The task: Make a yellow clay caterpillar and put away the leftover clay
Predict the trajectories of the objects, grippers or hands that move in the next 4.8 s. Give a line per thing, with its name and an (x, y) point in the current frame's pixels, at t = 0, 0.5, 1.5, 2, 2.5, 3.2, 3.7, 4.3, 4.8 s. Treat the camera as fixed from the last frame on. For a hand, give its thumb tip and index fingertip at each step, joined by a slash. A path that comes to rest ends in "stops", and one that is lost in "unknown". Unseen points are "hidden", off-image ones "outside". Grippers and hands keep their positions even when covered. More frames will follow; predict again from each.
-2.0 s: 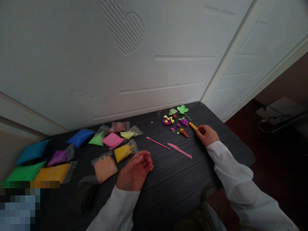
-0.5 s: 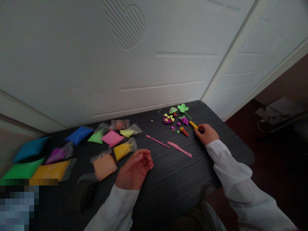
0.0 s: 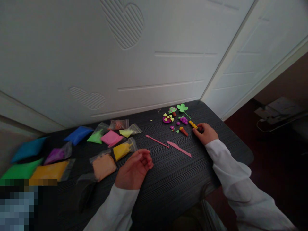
small bag of yellow clay: (123, 150) (123, 150) (123, 150) (123, 150) (123, 150) (123, 150) (129, 149) (125, 150) (114, 146)
left hand: (143, 155)/(148, 152) (142, 155)/(148, 152) (143, 155)/(148, 153) (143, 156)/(148, 153) (164, 220)/(165, 224) (125, 172)/(128, 166) (135, 153)/(130, 141) (132, 155)/(128, 142) (121, 149)/(116, 139)
right hand: (194, 130)/(197, 127) (195, 129)/(197, 128) (195, 130)/(197, 128) (194, 130)/(197, 128) (189, 142)/(189, 138) (144, 156)/(143, 156) (144, 156)/(143, 156) (136, 145)/(136, 146) (135, 154)/(134, 154)

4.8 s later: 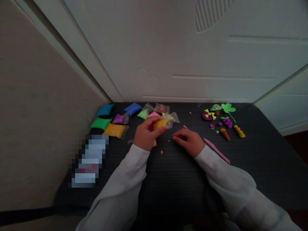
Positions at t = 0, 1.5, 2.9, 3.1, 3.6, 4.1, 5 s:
small bag of yellow clay: (162, 124) (181, 139) (181, 142) (173, 135) (177, 136) (178, 135) (180, 140)
left hand: (168, 129)/(163, 119) (185, 146)/(185, 132) (185, 145)/(185, 132) (182, 138)/(175, 127) (178, 133)/(180, 130) (178, 136)/(180, 132) (178, 138)/(182, 136)
right hand: (174, 137)/(173, 137) (186, 139)/(189, 126) (183, 139)/(182, 136) (186, 134)/(183, 130) (186, 135)/(186, 134) (187, 134)/(186, 134) (185, 136)/(185, 138)

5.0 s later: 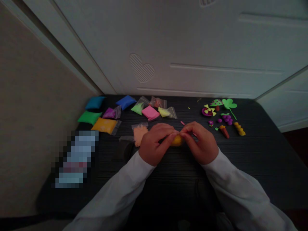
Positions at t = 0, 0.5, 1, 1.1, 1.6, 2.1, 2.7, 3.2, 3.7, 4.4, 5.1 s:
small bag of yellow clay: (177, 139) (177, 129) (164, 127) stops
bag of peach clay: (140, 134) (140, 134) (144, 137) (143, 136) (146, 132) (169, 143) (171, 146) (171, 145) (172, 148) (173, 140) (176, 142)
peach clay crumb: hidden (157, 150) (154, 152) hidden hidden hidden hidden (188, 136) hidden hidden hidden
left hand: (174, 137)/(178, 135) (157, 124)/(157, 122) (150, 131)/(136, 126) (150, 131)/(138, 123) (150, 122)/(153, 121) (173, 129)/(174, 131) (175, 133)/(177, 130) (177, 133)/(183, 137) (181, 149)/(182, 148) (180, 153)/(181, 136) (184, 148)/(187, 139)
right hand: (183, 135)/(181, 137) (184, 124)/(186, 130) (160, 152)/(156, 145) (156, 157)/(153, 152) (170, 144)/(170, 143) (182, 135)/(178, 131) (176, 140)/(175, 135) (180, 139)/(182, 140) (185, 146)/(186, 148) (193, 140)/(188, 130) (188, 140)/(184, 139)

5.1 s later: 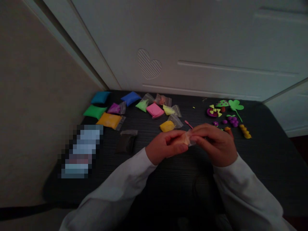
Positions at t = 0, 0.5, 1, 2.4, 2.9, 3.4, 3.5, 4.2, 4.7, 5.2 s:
bag of peach clay: (182, 141) (173, 142) (172, 144) (174, 136) (175, 137) (175, 135) (175, 135) (176, 136) (175, 139) (175, 139)
left hand: (189, 147)/(191, 138) (178, 131)/(190, 139) (179, 130)/(188, 141) (180, 141)/(176, 126) (179, 141)/(177, 131) (181, 141)/(178, 127) (181, 141)/(177, 127) (181, 140)/(177, 128) (188, 145)/(183, 135) (186, 151)/(185, 141)
right hand: (193, 139)/(190, 138) (185, 143)/(185, 131) (181, 143)/(181, 143) (180, 144)/(179, 139) (178, 146)/(174, 145) (180, 139)/(178, 128) (180, 139)/(176, 127) (181, 140)/(175, 136) (186, 140)/(183, 140) (187, 143)/(182, 145)

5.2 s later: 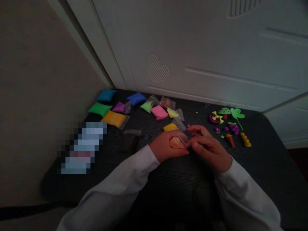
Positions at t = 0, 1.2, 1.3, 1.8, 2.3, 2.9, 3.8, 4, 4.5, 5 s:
bag of peach clay: (179, 141) (178, 140) (179, 140) (182, 138) (182, 141) (180, 141) (178, 140) (178, 137) (176, 137) (145, 125)
left hand: (190, 154)/(188, 145) (191, 151)/(187, 143) (189, 147)/(186, 139) (183, 137)/(183, 133) (183, 139)/(185, 138) (181, 136)/(183, 136) (179, 134)/(177, 133) (177, 132)/(175, 135) (183, 142)/(176, 120) (152, 125)/(144, 118)
right hand: (191, 146)/(186, 148) (186, 145)/(183, 140) (187, 143)/(187, 133) (191, 137)/(188, 135) (189, 140)/(188, 140) (187, 139)/(186, 139) (188, 136)/(185, 136) (188, 135)/(184, 132) (186, 130)/(183, 129) (192, 127)/(189, 121)

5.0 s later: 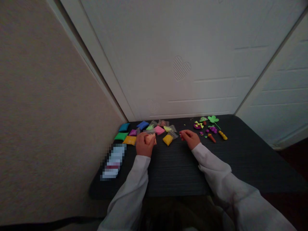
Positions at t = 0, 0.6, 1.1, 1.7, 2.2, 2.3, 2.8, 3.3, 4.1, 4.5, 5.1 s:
bag of peach clay: (150, 138) (157, 140) (154, 142) stops
bag of black clay: hidden hidden (138, 149) (140, 146) (139, 145) (137, 145) (139, 149) (138, 146) (145, 135) stops
left hand: (154, 137)/(149, 134) (156, 140)/(157, 137) (140, 147)/(134, 141) (143, 149)/(138, 143) (141, 146)/(139, 140) (139, 147)/(135, 140) (145, 149)/(139, 148) (144, 145)/(137, 144) (143, 132)/(142, 132) (146, 134)/(144, 133) (148, 136)/(147, 131)
right hand: (180, 133)/(179, 131) (180, 134)/(178, 136) (180, 134)/(178, 136) (180, 135)/(178, 137) (179, 136)/(178, 137) (180, 136)/(178, 137) (180, 136)/(178, 137) (180, 136)/(177, 138) (179, 138)/(177, 140) stops

